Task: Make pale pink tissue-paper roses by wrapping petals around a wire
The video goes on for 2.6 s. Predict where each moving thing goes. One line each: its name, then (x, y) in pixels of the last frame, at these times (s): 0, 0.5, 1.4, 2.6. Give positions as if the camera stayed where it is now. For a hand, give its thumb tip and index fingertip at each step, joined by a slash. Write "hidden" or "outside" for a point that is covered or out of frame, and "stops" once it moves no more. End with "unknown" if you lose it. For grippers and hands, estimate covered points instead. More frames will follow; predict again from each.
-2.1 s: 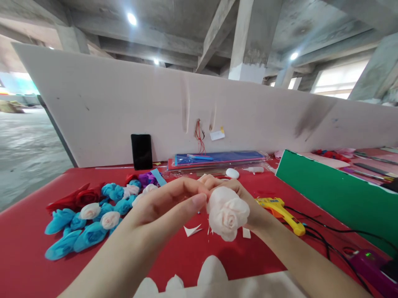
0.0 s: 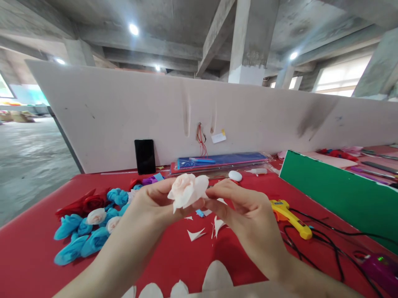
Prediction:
pale pink paper rose on wire: (188, 190) (190, 192) (193, 182) (195, 182)
left hand: (208, 192)/(202, 206) (207, 208)/(202, 210) (209, 192)/(206, 184) (204, 195)/(205, 221)
right hand: (200, 202)/(193, 194) (201, 202)/(194, 207) (201, 196)/(194, 199) (202, 203)/(198, 227)

